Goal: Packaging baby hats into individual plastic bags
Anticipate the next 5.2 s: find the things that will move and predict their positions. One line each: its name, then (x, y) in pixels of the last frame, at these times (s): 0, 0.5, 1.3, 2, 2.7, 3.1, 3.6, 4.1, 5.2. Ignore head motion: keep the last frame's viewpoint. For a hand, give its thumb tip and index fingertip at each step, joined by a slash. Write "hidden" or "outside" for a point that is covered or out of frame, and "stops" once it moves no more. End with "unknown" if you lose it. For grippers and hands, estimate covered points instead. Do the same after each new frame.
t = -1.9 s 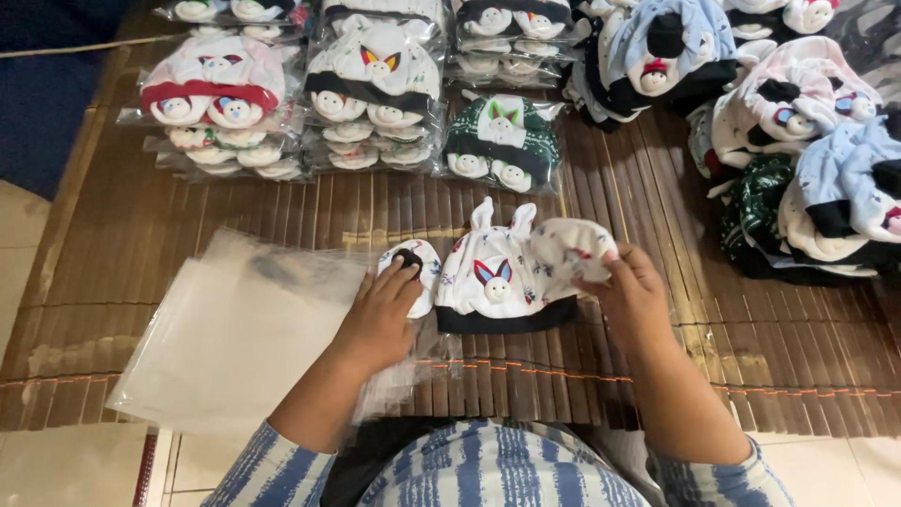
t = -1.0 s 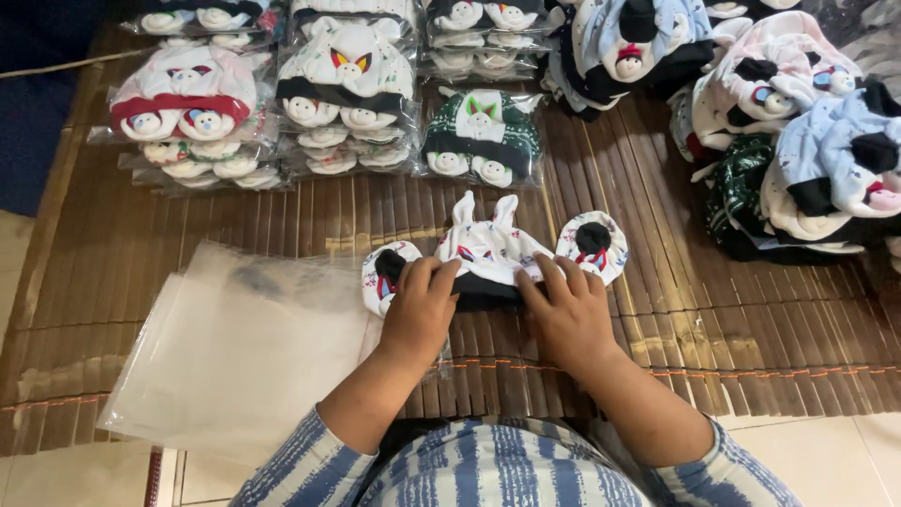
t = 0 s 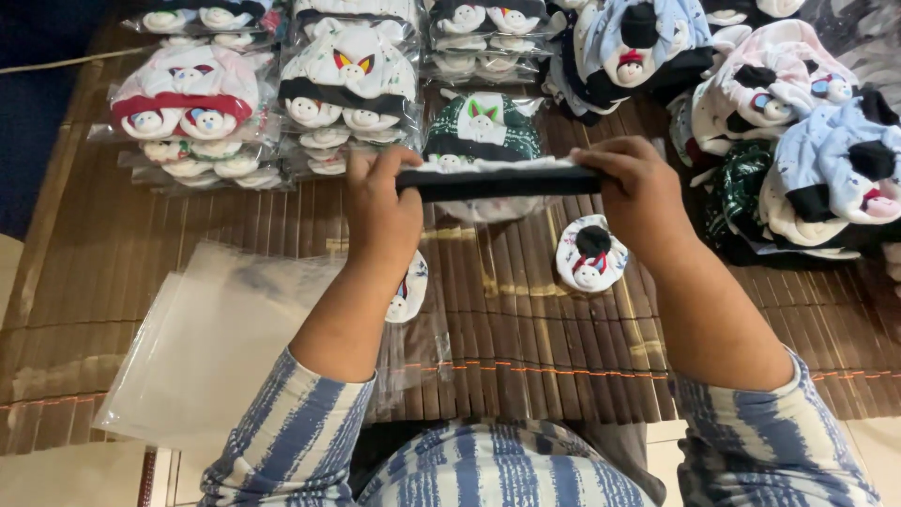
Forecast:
white bunny-ear baby hat with black band: (498, 183) (493, 253) (483, 268) (480, 264) (486, 267) (496, 271) (501, 266) (492, 259) (505, 263)
white baby bootie with black cuff: (591, 253) (591, 253) (591, 253) (591, 253) (591, 253) (604, 239) (599, 245) (538, 273) (543, 307)
left hand: (409, 193)/(420, 164) (444, 285)/(454, 276) (513, 349)/(518, 299) (523, 343)/(529, 294) (517, 350)/(518, 309) (512, 337)/(522, 288) (495, 290)/(510, 268) (492, 262)/(498, 250) (503, 294)/(529, 265)
right hand: (601, 180)/(574, 157) (557, 279)/(526, 255) (522, 270)/(502, 242) (511, 229)/(496, 215) (455, 262)/(449, 234) (562, 270)/(548, 253) (583, 283)/(576, 258) (554, 319)/(533, 291) (546, 327)/(537, 315)

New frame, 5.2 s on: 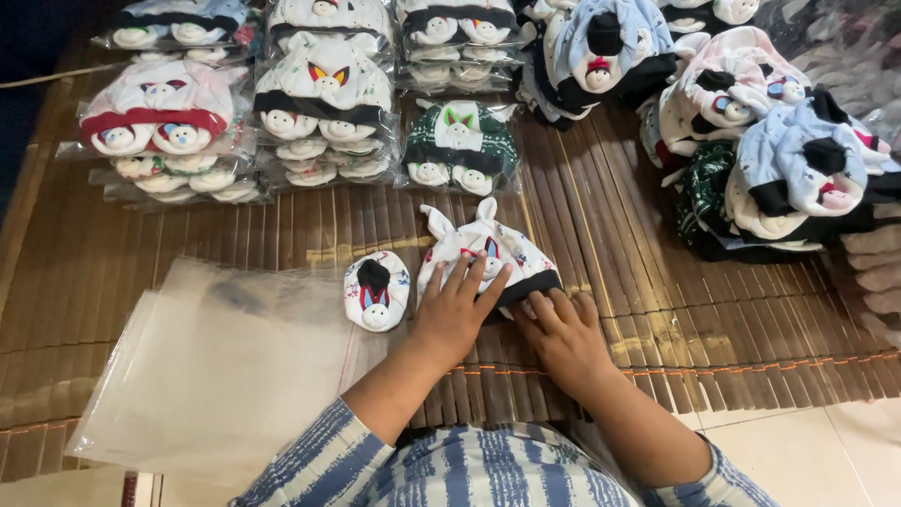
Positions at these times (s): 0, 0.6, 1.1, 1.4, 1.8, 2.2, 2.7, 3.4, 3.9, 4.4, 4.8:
white baby bootie with black cuff: (376, 290) (376, 290) (376, 290) (376, 290) (376, 290) (376, 290) (376, 290) (365, 275) (419, 229) (500, 283) (470, 295)
left hand: (484, 293)/(508, 263) (477, 308)/(492, 275) (460, 310)/(486, 269) (463, 311)/(494, 274) (462, 316)/(496, 279) (466, 317)/(493, 281) (474, 317)/(488, 291) (504, 325)/(499, 281) (471, 317)/(473, 278) (465, 306)/(461, 291) (447, 285)/(450, 275)
right hand: (527, 324)/(518, 313) (505, 294)/(496, 260) (494, 289)/(488, 250) (491, 232)/(491, 221) (490, 195)/(480, 185) (484, 208)/(479, 192) (433, 213)/(436, 194) (367, 322)/(346, 279) (452, 213)/(433, 211) (520, 311)/(502, 273) (474, 342)/(454, 308)

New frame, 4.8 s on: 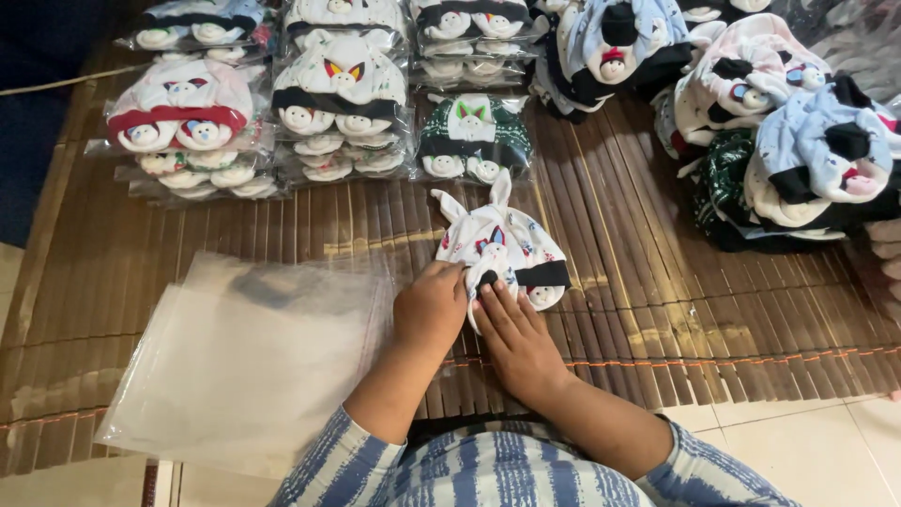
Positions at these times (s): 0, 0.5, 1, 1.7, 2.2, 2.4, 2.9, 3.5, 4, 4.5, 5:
white bunny-ear baby hat with black band: (498, 246) (496, 241) (493, 252) (490, 258) (494, 267) (493, 263) (482, 257) stops
white baby bootie with black cuff: (487, 286) (486, 285) (468, 315) stops
left hand: (461, 278)/(464, 268) (474, 271)/(467, 250) (448, 300)/(453, 283) (428, 299)/(441, 293) (441, 322)/(450, 307) (451, 336)/(449, 312) (485, 263)/(466, 220) (482, 264)/(466, 221) (471, 254)/(459, 217) (398, 211)/(421, 189) (361, 340)/(330, 303)
right hand: (489, 334)/(469, 300) (472, 311)/(465, 280) (530, 297)/(519, 281) (559, 294)/(554, 283) (557, 306)/(552, 294) (555, 288)/(550, 282) (486, 260)/(481, 217) (492, 262)/(484, 220) (499, 278)/(485, 243) (388, 361)/(388, 347) (418, 305)/(406, 282)

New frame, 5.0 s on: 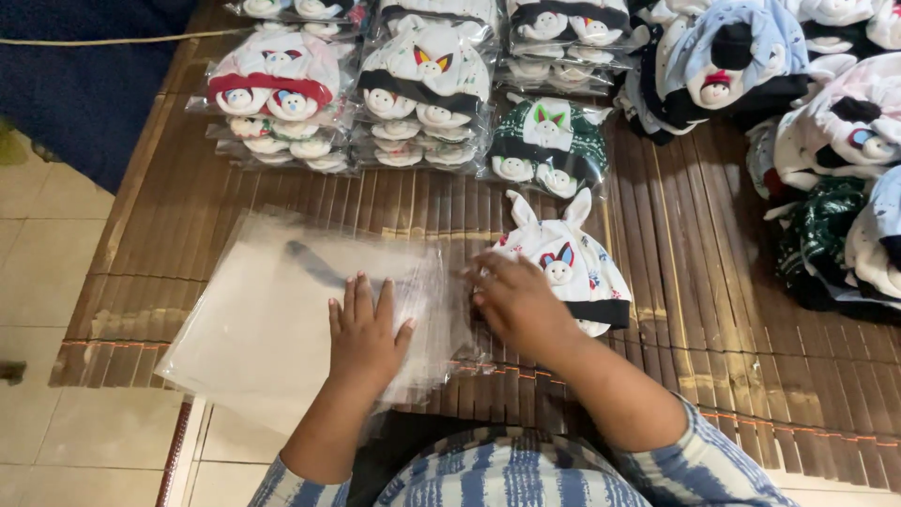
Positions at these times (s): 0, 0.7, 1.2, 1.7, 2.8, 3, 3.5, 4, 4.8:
white bunny-ear baby hat with black band: (563, 273) (555, 268) (567, 266) (557, 250) (561, 265) (588, 268) (712, 288) (739, 294) (790, 287)
clear plastic bag: (335, 317) (320, 308) (320, 308) (320, 308) (347, 300) (384, 264) (534, 245) (556, 209) (563, 187)
left hand: (411, 324)/(387, 283) (510, 270)/(472, 251) (527, 267)/(494, 239) (537, 253)/(524, 249) (405, 298)/(401, 295) (445, 294)/(439, 288) (607, 292)/(604, 283) (556, 281)/(560, 269) (539, 264)/(560, 233)
right hand: (476, 301)/(467, 276) (585, 275)/(615, 275) (577, 278)/(608, 260) (548, 270)/(558, 239) (580, 284)/(577, 247) (611, 281)/(610, 244) (738, 303)/(747, 264) (756, 313)/(767, 273) (792, 331)/(810, 286)

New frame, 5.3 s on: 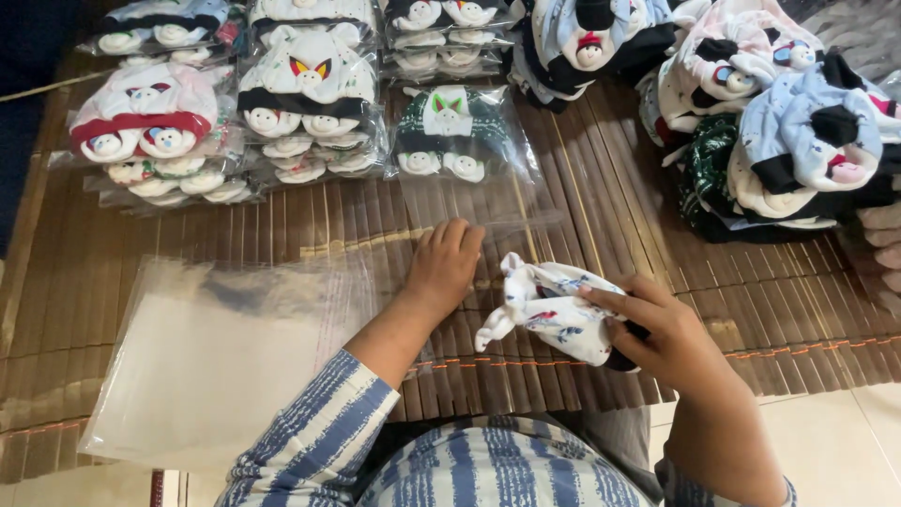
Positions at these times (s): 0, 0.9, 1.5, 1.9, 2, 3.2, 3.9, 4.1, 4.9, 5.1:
white bunny-ear baby hat with black band: (566, 310) (568, 301) (570, 274) (547, 276) (541, 280) (527, 267) (530, 232) (538, 224) (503, 236) (502, 236)
clear plastic bag: (472, 176) (489, 183) (473, 180) (477, 181) (476, 182) (478, 195) (512, 193) (513, 182) (503, 216) (499, 222)
left hand: (479, 252)/(476, 235) (497, 247)/(496, 233) (498, 256)/(503, 247) (497, 254)/(507, 236) (499, 256)/(511, 234) (506, 253)/(507, 218) (552, 277)/(566, 244) (555, 276)/(569, 241) (559, 303)/(573, 257) (537, 304)/(544, 254)
right hand: (610, 323)/(588, 293) (603, 317)/(591, 282) (599, 288)/(613, 248) (564, 301)/(571, 262) (561, 299)/(569, 263) (528, 305)/(543, 264) (550, 291)/(571, 258) (554, 276)/(579, 249) (526, 293)/(532, 251) (510, 309)/(509, 265)

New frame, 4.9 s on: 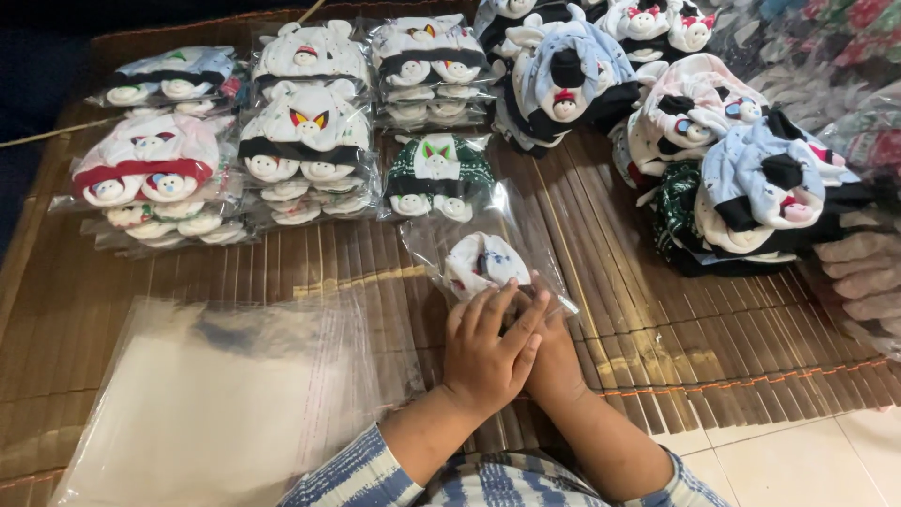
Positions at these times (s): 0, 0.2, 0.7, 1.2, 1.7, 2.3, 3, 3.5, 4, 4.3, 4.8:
white bunny-ear baby hat with black band: (487, 272) (486, 272) (499, 287) (496, 265) (496, 260) (490, 250) (485, 249) (486, 255) (453, 274) (444, 294) (447, 293)
white baby bootie with black cuff: hidden hidden hidden hidden hidden (528, 284) (518, 292) (512, 272) (480, 316) (474, 340) (479, 340)
white baby bootie with black cuff: hidden hidden hidden hidden hidden (487, 304) (478, 301) (464, 273) (434, 321) (425, 350) (431, 348)
clear plastic bag: (486, 253) (484, 258) (494, 275) (494, 268) (495, 266) (497, 271) (496, 275) (492, 278) (457, 309) (449, 327) (450, 330)
left hand: (539, 335)/(551, 292) (519, 336)/(525, 289) (503, 353)/(519, 306) (515, 365)/(532, 321) (540, 359)/(552, 322) (456, 300)/(423, 292) (458, 305)/(430, 273) (428, 260)/(392, 229) (412, 325)/(403, 283) (383, 341)/(371, 305) (403, 358)/(382, 325)
right hand: (510, 327)/(514, 286) (494, 342)/(493, 300) (518, 386)/(512, 351) (479, 342)/(470, 300) (475, 326)/(470, 289) (600, 285)/(593, 295) (545, 284)/(549, 268) (567, 258)/(567, 219) (525, 335)/(511, 293) (520, 343)/(521, 321) (521, 339)/(523, 327)

